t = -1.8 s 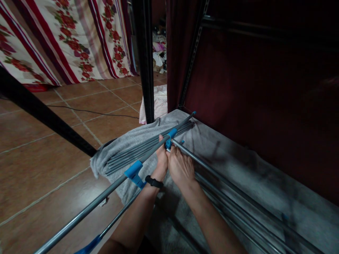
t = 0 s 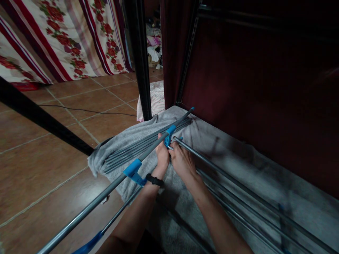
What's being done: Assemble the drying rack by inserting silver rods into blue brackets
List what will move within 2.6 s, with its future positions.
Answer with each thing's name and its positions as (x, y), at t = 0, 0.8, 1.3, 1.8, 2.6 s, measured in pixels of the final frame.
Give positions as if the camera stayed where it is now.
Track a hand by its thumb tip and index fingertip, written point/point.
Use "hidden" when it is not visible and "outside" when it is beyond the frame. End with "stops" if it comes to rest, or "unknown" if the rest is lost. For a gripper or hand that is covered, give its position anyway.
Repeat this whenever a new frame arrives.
drying rack frame with blue brackets: (201, 185) (196, 184) (193, 184) stops
silver metal rod: (233, 197) (253, 213) stops
right hand: (170, 151)/(170, 145) (179, 157)/(176, 147) (194, 155)/(192, 150) (193, 156)/(190, 153) (193, 155)/(190, 153)

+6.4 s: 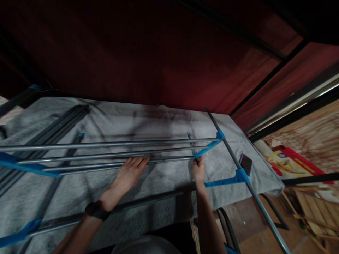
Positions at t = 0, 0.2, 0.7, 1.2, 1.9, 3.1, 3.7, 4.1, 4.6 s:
left hand: (144, 166)/(149, 160) (143, 163)/(148, 158) (142, 163)/(147, 158) (142, 163)/(146, 158) (141, 162)/(146, 157) (141, 164)/(145, 157) (139, 167)/(146, 158) (136, 167)/(144, 159) (109, 162)/(112, 155)
right hand: (195, 161)/(197, 154) (194, 159)/(196, 154) (196, 156)/(195, 154) (195, 155)/(195, 153) (195, 155)/(195, 154) (193, 160)/(196, 156) (184, 165)/(183, 158) (158, 152)/(156, 147) (157, 154)/(157, 146)

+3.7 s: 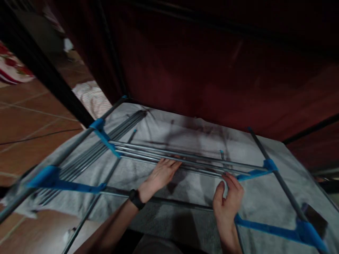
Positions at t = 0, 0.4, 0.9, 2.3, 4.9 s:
left hand: (174, 169)/(181, 163) (173, 169)/(180, 164) (159, 158)/(160, 153) (108, 142)/(98, 137) unknown
right hand: (221, 184)/(221, 176) (197, 162)/(196, 156) (198, 163)/(198, 156) (203, 167)/(201, 158) (201, 158)/(199, 151)

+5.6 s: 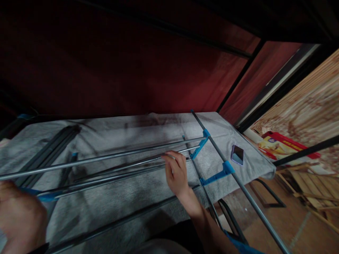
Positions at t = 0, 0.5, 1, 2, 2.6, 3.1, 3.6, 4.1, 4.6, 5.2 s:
right hand: (168, 164)/(161, 158) (194, 170)/(196, 160) (193, 163)/(193, 158) (192, 165)/(190, 161) (192, 165)/(189, 161) (192, 165)/(189, 161) (191, 164)/(189, 160) (191, 164)/(189, 160) (190, 176)/(189, 167) (203, 189)/(199, 181)

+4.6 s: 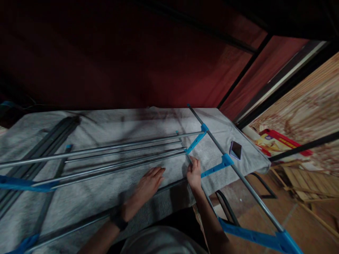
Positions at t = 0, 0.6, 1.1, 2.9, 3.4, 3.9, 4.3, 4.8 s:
left hand: (160, 179)/(165, 171) (166, 193)/(172, 189) (166, 194)/(172, 190) (128, 208)/(125, 211) (134, 180)/(139, 175) (166, 157)/(170, 150) (183, 152)/(185, 149) (186, 148)/(188, 148)
right hand: (190, 169)/(189, 160) (201, 181)/(198, 174) (199, 180)/(197, 176) (196, 178)/(197, 176) (197, 186)/(201, 181) (188, 154)/(193, 147) (188, 150)/(188, 149) (188, 150)/(188, 149)

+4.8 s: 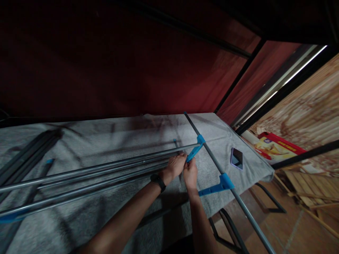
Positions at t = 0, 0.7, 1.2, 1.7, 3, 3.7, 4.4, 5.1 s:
drying rack frame with blue brackets: (114, 186) (116, 184) (115, 187) (116, 186) (112, 188) (108, 189) (110, 189) (125, 188)
left hand: (184, 160)/(186, 160) (188, 162)/(187, 160) (186, 161)/(185, 164) (186, 163)/(186, 165) (148, 188)/(153, 178) (141, 181)/(145, 177) (142, 181)/(147, 178) (136, 190)/(144, 181)
right hand: (186, 163)/(186, 161) (187, 165)/(186, 161) (187, 165)/(186, 162) (187, 165)/(186, 162) (185, 174)/(185, 165) (184, 172)/(183, 168) (184, 172)/(183, 168) (183, 174)/(186, 170)

